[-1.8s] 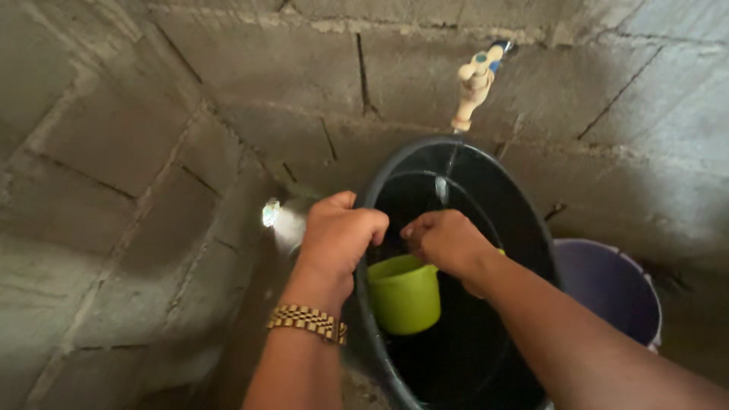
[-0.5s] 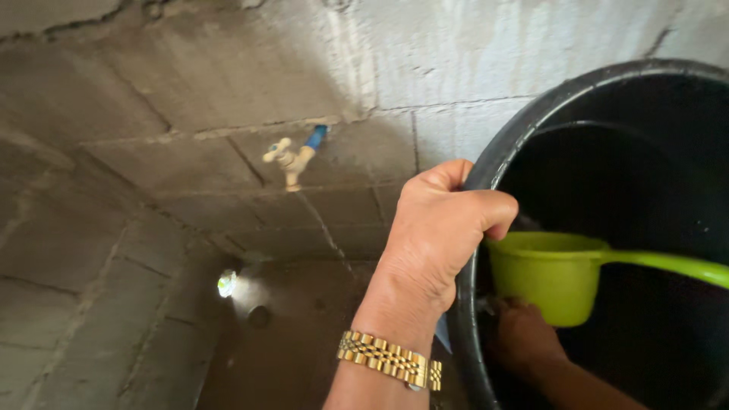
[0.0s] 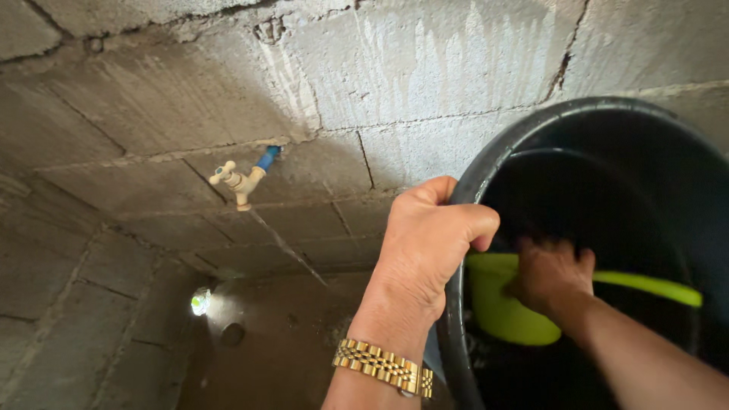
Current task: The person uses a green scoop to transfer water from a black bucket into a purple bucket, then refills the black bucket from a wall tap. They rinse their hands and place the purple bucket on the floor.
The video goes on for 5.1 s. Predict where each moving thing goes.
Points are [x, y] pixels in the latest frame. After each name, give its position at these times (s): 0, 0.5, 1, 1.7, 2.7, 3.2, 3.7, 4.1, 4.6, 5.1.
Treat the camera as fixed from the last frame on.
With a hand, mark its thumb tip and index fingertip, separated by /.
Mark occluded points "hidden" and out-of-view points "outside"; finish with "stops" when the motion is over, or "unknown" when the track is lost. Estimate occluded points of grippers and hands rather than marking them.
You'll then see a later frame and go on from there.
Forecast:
black bucket: [592, 262] [579, 271] [451, 301] [376, 374] [318, 377] [311, 382] [317, 378] [302, 380] [330, 371] [341, 354]
green scoop: [513, 296] [487, 301] [443, 338] [365, 304] [364, 284] [367, 288] [345, 305] [363, 306] [352, 305] [362, 283]
left hand: [487, 232]/[474, 223] [471, 233]/[461, 224] [384, 265]/[374, 259] [317, 272]/[322, 274] [302, 292]/[287, 300] [295, 298]/[281, 308] [299, 304]/[282, 311] [303, 300]/[285, 305] [315, 292]/[296, 299] [329, 266]/[312, 277]
right hand: [512, 292]/[520, 249] [491, 283]/[488, 282] [456, 294]/[447, 302] [371, 287]/[374, 262] [326, 314]/[331, 318] [333, 298]/[339, 298] [315, 348]/[315, 367] [337, 351]/[343, 348] [327, 336]/[330, 356] [325, 334]/[350, 301]

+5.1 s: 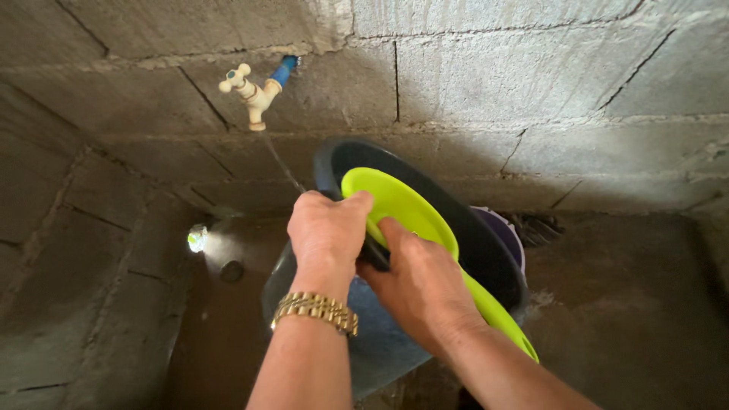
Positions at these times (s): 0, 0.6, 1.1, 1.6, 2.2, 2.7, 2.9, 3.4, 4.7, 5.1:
black bucket: [376, 290] [423, 286] [380, 253] [382, 240] [360, 287] [281, 272] [278, 269] [315, 256] [327, 254] [333, 257]
green scoop: [401, 216] [473, 183] [510, 171] [518, 159] [353, 217] [261, 231] [255, 230] [276, 235] [302, 236] [304, 232]
left hand: [364, 195]/[341, 208] [432, 169]/[443, 168] [463, 155]/[470, 152] [471, 145]/[479, 143] [329, 207]/[322, 214] [244, 246]/[237, 244] [236, 251]/[227, 246] [251, 256]/[252, 250] [283, 253]/[281, 250] [299, 254]/[300, 248]
right hand: [361, 268]/[385, 236] [447, 216]/[453, 214] [474, 189]/[465, 188] [478, 176]/[467, 175] [322, 282]/[327, 237] [266, 255]/[278, 232] [342, 233]/[382, 224] [375, 284]/[371, 291] [370, 268]/[372, 282] [357, 248]/[366, 248]

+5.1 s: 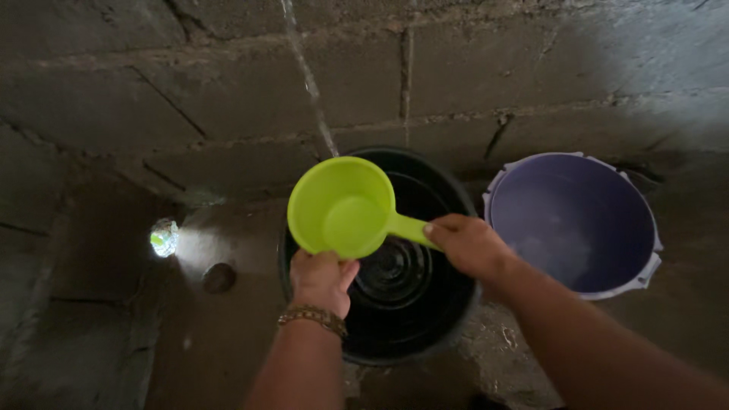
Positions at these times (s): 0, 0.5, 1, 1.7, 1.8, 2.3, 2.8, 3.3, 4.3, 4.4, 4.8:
black bucket: [384, 260] [384, 260] [384, 260] [384, 260] [384, 260] [384, 260] [384, 260] [384, 260] [383, 231] [377, 220] [373, 217]
green scoop: [343, 208] [413, 268] [398, 260] stops
left hand: [334, 246]/[331, 238] [348, 251]/[348, 238] [319, 117]/[334, 124] outside outside outside outside [285, 196]/[291, 190] [353, 288]/[336, 278] [343, 281]/[330, 269] [351, 282]/[341, 269]
right hand: [431, 228]/[435, 227] [420, 279]/[417, 273] [386, 125]/[374, 114] outside outside outside outside [420, 171]/[420, 154] [445, 293]/[447, 291] [430, 287]/[434, 279] [422, 290]/[428, 290]

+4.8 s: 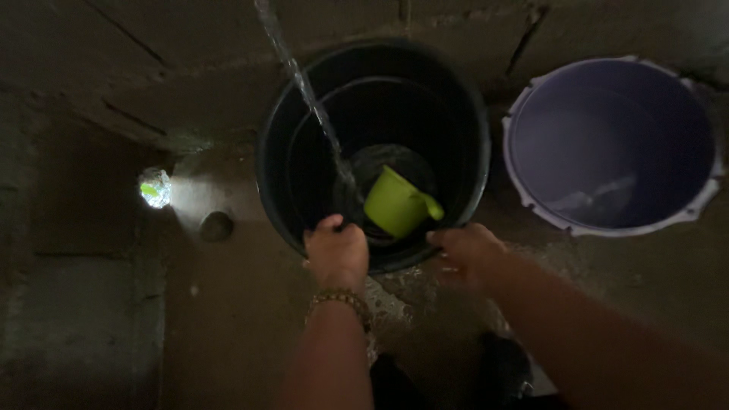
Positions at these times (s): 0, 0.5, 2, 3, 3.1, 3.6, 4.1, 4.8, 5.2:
black bucket: [374, 156] [361, 172] stops
purple bucket: [612, 148] [612, 148] [603, 150] [576, 152] [581, 159] [632, 212] [669, 225] [676, 214] [679, 211]
left hand: [350, 229]/[339, 216] [478, 122]/[483, 118] [634, 218]/[618, 186] [588, 228]/[583, 230] [595, 232]/[592, 233] [640, 271]/[630, 279] [668, 266]/[657, 271] [694, 238]/[681, 245] [701, 221]/[687, 227]
right hand: [430, 236]/[437, 235] [533, 166]/[516, 151] [657, 232]/[634, 191] [622, 228]/[614, 226] [632, 230]/[620, 232] [694, 284]/[662, 280] [715, 295]/[691, 275] [705, 264]/[680, 248] [702, 256]/[682, 224]

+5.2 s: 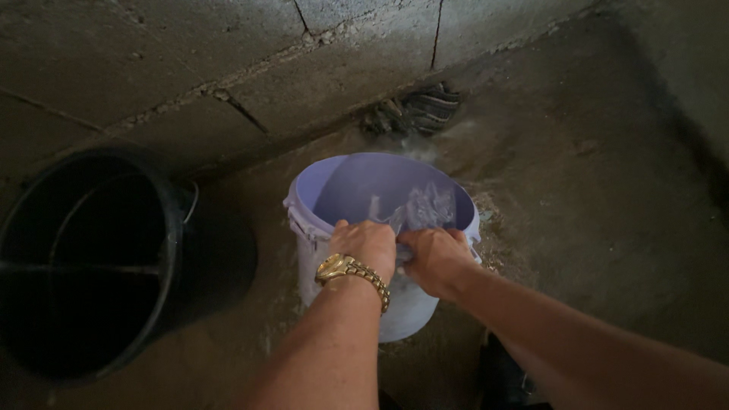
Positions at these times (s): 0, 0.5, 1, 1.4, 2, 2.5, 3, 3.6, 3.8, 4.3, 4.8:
purple bucket: [383, 233] [385, 247] [442, 289] [605, 263] outside outside outside outside outside outside outside
left hand: [378, 246]/[384, 249] [377, 258]/[380, 264] [416, 279]/[427, 280] [571, 244]/[575, 248] outside outside outside outside outside outside outside
right hand: [405, 271]/[399, 241] [408, 280]/[398, 255] [460, 319]/[448, 274] [644, 310]/[606, 237] outside outside outside outside outside outside outside

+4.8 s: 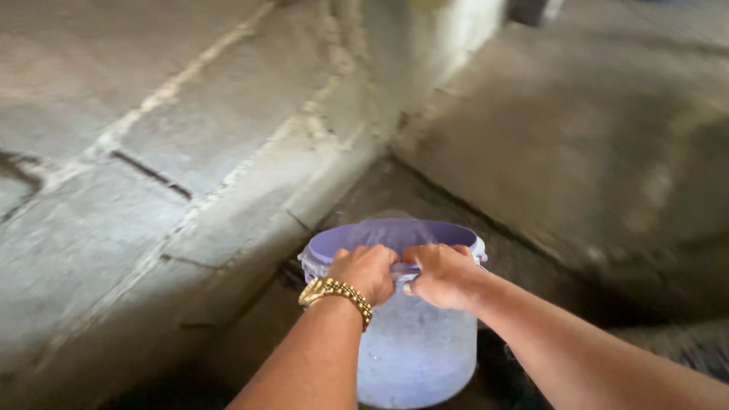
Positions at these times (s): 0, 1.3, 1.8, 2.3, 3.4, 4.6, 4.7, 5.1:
purple bucket: [404, 307] [335, 304] [351, 335] outside [369, 357] [352, 294] [371, 274] [419, 190]
left hand: [382, 279]/[395, 270] [301, 290]/[284, 280] [323, 323]/[314, 317] outside [305, 355]/[274, 326] [332, 267]/[310, 256] [340, 249]/[312, 236] [364, 182]/[338, 165]
right hand: [409, 288]/[403, 267] [296, 279]/[279, 270] [323, 316]/[305, 304] outside [366, 279]/[399, 247] [360, 220]/[374, 205] [377, 202]/[391, 188] [422, 134]/[438, 105]

